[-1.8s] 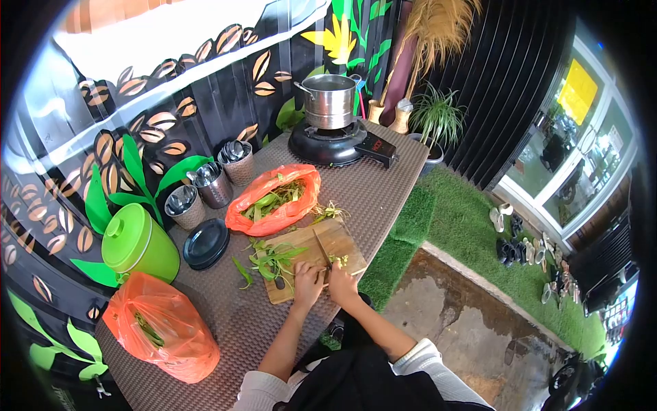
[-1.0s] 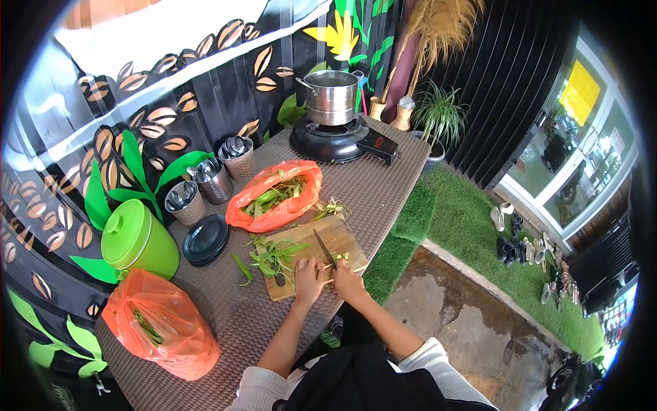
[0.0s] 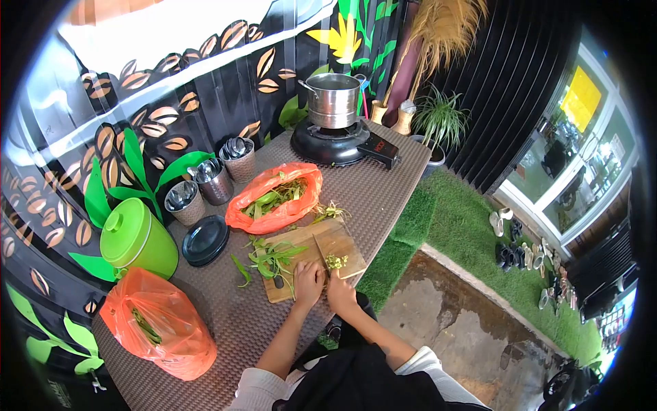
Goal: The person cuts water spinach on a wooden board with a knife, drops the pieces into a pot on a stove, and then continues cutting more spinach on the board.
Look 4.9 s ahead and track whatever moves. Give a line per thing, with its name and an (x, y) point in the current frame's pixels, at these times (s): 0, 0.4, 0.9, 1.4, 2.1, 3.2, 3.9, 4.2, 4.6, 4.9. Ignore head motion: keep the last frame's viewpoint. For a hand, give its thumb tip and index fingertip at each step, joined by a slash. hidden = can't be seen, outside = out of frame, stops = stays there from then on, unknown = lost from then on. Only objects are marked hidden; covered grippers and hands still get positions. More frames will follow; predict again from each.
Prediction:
left hand: (322, 268)/(316, 271) (321, 267)/(315, 271) (324, 267)/(323, 263) (324, 266)/(322, 264) (323, 266)/(323, 264) (324, 267)/(323, 253) (324, 267)/(316, 261) stops
right hand: (330, 279)/(338, 273) (333, 281)/(338, 275) (337, 275)/(345, 271) (335, 268)/(342, 260) (329, 275)/(339, 270) stops

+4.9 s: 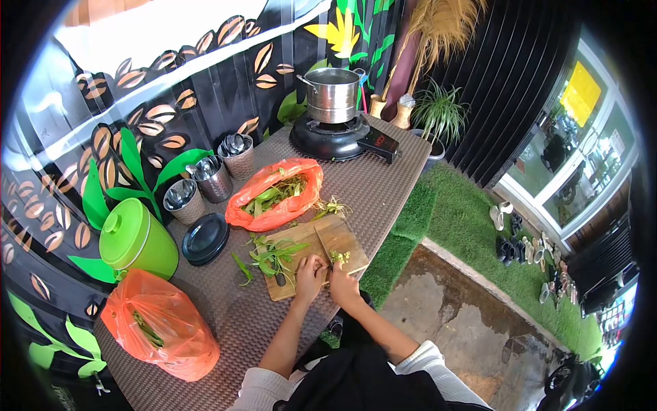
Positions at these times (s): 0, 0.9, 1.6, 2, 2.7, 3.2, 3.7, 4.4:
left hand: (323, 265)/(320, 260) (322, 265)/(315, 262) (319, 264)/(313, 262) (320, 263)/(316, 262) (319, 265)/(315, 262) (325, 261)/(320, 259) (328, 260)/(323, 256) (308, 258)/(304, 255)

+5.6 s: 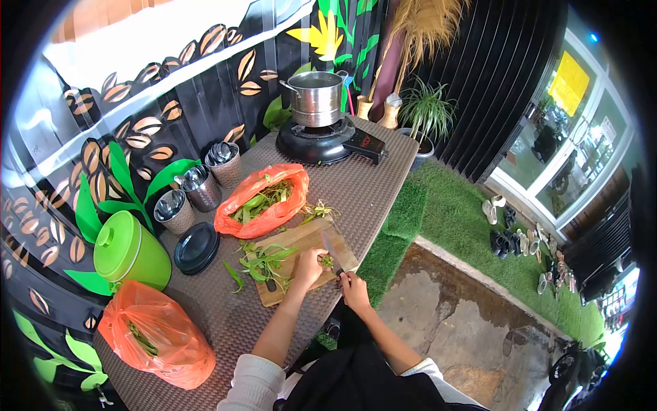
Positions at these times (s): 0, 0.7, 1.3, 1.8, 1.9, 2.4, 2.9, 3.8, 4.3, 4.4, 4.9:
kitchen knife with black handle: (335, 259) (335, 240) (343, 71) (333, 63) (331, 62) (328, 63) (329, 62) (330, 72) stops
chopped water spinach pieces: (326, 261) (328, 239) (331, 71) (324, 86) stops
left hand: (328, 267)/(327, 249) (329, 244)/(326, 232) (329, 72)/(327, 66) (318, 65)/(317, 60) (319, 65)/(316, 58) (320, 67)/(321, 63) (320, 72)/(322, 71) (318, 63)/(324, 64) (327, 68)/(330, 70) (326, 69)/(328, 72) (322, 70)/(327, 69)
right hand: (344, 272)/(345, 277) (347, 250)/(343, 261) (349, 70)/(348, 82) (338, 63)/(341, 71) (336, 63)/(339, 71) (333, 63)/(335, 71) (334, 62)/(335, 71) (337, 76)/(339, 69) stops

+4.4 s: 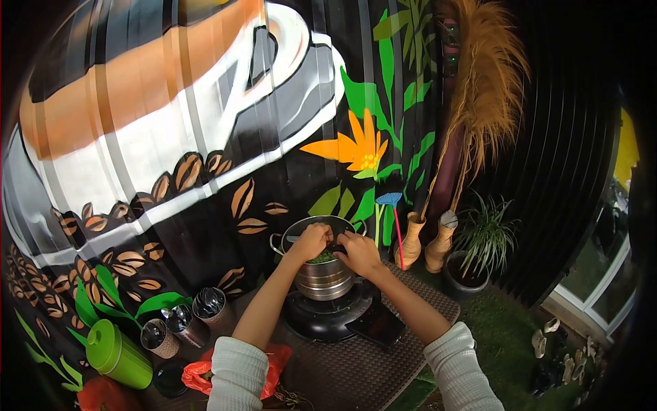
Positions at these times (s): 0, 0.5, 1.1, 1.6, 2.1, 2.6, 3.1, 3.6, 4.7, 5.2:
kitchen knife with black handle: (320, 244) (321, 245) (335, 284) outside outside outside outside outside outside outside
left hand: (324, 233)/(329, 236) (318, 235)/(329, 230) (274, 302)/(289, 299) outside outside outside outside outside outside outside
right hand: (338, 251)/(342, 240) (339, 255)/(344, 245) (349, 309)/(354, 311) outside outside outside outside outside outside outside

